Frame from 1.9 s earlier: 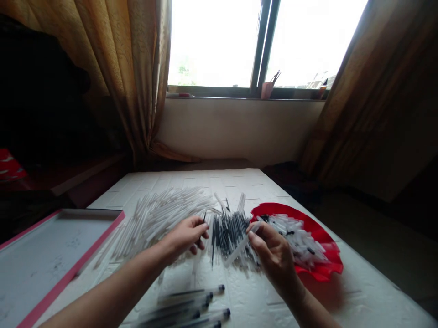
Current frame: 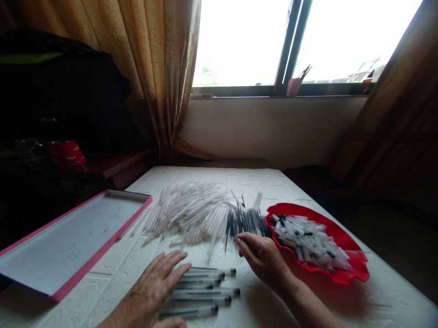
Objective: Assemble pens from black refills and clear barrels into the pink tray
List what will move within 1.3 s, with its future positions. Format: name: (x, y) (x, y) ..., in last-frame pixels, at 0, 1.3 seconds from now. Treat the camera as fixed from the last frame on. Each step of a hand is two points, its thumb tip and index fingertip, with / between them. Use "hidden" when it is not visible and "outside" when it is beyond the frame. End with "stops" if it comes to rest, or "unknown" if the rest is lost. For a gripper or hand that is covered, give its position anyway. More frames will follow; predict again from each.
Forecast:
left hand: (179, 324)/(189, 267) (184, 268)/(188, 261)
right hand: (238, 240)/(235, 247) (235, 260)/(237, 266)

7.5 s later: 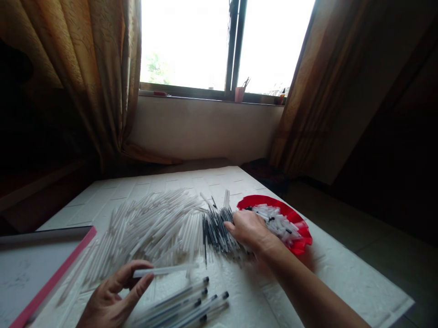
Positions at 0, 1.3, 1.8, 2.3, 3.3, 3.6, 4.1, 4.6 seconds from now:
clear pen barrel: (166, 270) (177, 297) hidden hidden hidden hidden hidden hidden
clear pen with black end: hidden hidden hidden (176, 296) (176, 283) (176, 275) (178, 273) (177, 267)
left hand: (152, 275)/(150, 270) (160, 309)/(167, 294) unknown

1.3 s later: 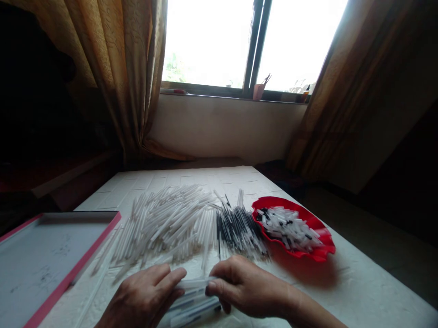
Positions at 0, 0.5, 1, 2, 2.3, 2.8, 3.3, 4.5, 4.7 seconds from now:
clear pen with black end: hidden hidden (189, 284) (190, 271) (190, 264) (192, 262) (192, 257) (192, 261) (192, 257)
right hand: (210, 287)/(221, 310) (245, 250)/(248, 257) (296, 221)/(292, 216) (224, 261)/(222, 267) (225, 253)/(223, 259) (226, 253)/(223, 254) (228, 251)/(223, 251) (231, 249)/(226, 247) (231, 248)/(226, 249)

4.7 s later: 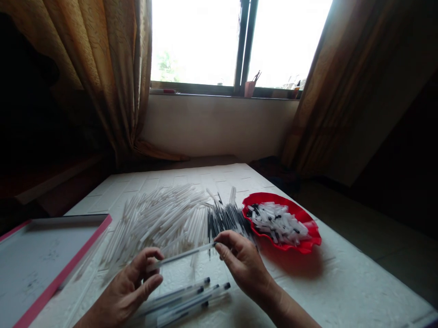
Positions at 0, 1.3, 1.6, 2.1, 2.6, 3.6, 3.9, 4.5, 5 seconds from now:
clear pen with black end: (182, 256) (173, 267) (161, 280) (169, 261) (126, 259) (114, 246) (117, 245) (133, 255) (135, 252)
left hand: (159, 269)/(163, 262) (157, 267)/(157, 269) (151, 270)/(160, 276) (159, 273)/(157, 287) (128, 240)/(135, 247) (113, 235)/(118, 239) (119, 235)/(123, 239) (141, 243)/(145, 243) (144, 243)/(147, 242)
right hand: (218, 245)/(214, 246) (203, 275)/(205, 281) (181, 304)/(188, 305) (173, 255)/(172, 247) (148, 316)/outside (233, 232)/(234, 244) (231, 227)/(238, 240) (217, 230)/(223, 240) (216, 231)/(220, 240)

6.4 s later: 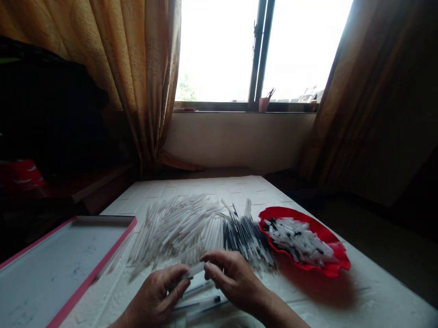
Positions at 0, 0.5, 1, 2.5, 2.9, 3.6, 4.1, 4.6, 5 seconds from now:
clear pen with black end: (192, 272) (196, 279) (179, 259) hidden hidden hidden hidden hidden hidden
clear pen with black end: (220, 306) (220, 306) (220, 306) (220, 306) (220, 303) (218, 274) (211, 270) (211, 279) (209, 274)
small black pen end plug: (249, 293) (249, 293) (249, 293) hidden hidden (244, 271) (241, 266) stops
left hand: (190, 281)/(194, 285) (186, 283)/(186, 286) (170, 275)/(170, 266) (181, 301)/(181, 299) (194, 309)/(195, 313) (190, 279)/(195, 275) (187, 286)/(188, 273) (189, 289)/(184, 302) (189, 284)/(189, 270)
right hand: (205, 268)/(198, 268) (211, 281)/(214, 294) (262, 238)/(272, 251) (241, 279)/(247, 292) (251, 296)/(250, 297) (247, 273)/(245, 278) (245, 268)/(241, 270) (244, 268)/(240, 269) (243, 267)/(240, 273)

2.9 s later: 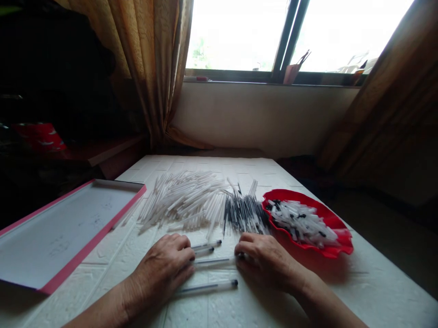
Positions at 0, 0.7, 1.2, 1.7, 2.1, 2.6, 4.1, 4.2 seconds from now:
clear pen with black end: (214, 261) (214, 239) (208, 235) (207, 241) (206, 237) (207, 237) (206, 234) (206, 233)
small black pen end plug: hidden (239, 240) (236, 235) (236, 235) (237, 234) (238, 232) (249, 220) (267, 210)
left hand: (190, 262)/(191, 265) (188, 239)/(193, 236) (184, 243)/(187, 234) (186, 246)/(182, 255) (187, 242)/(187, 232) (186, 245)/(186, 234) (183, 234)/(184, 238) (183, 233)/(184, 237)
right hand: (243, 260)/(241, 261) (242, 241)/(239, 245) (240, 237)/(236, 238) (240, 237)/(235, 237) (239, 236)/(235, 240) (241, 233)/(237, 237) (253, 222)/(249, 220) (270, 212)/(267, 209)

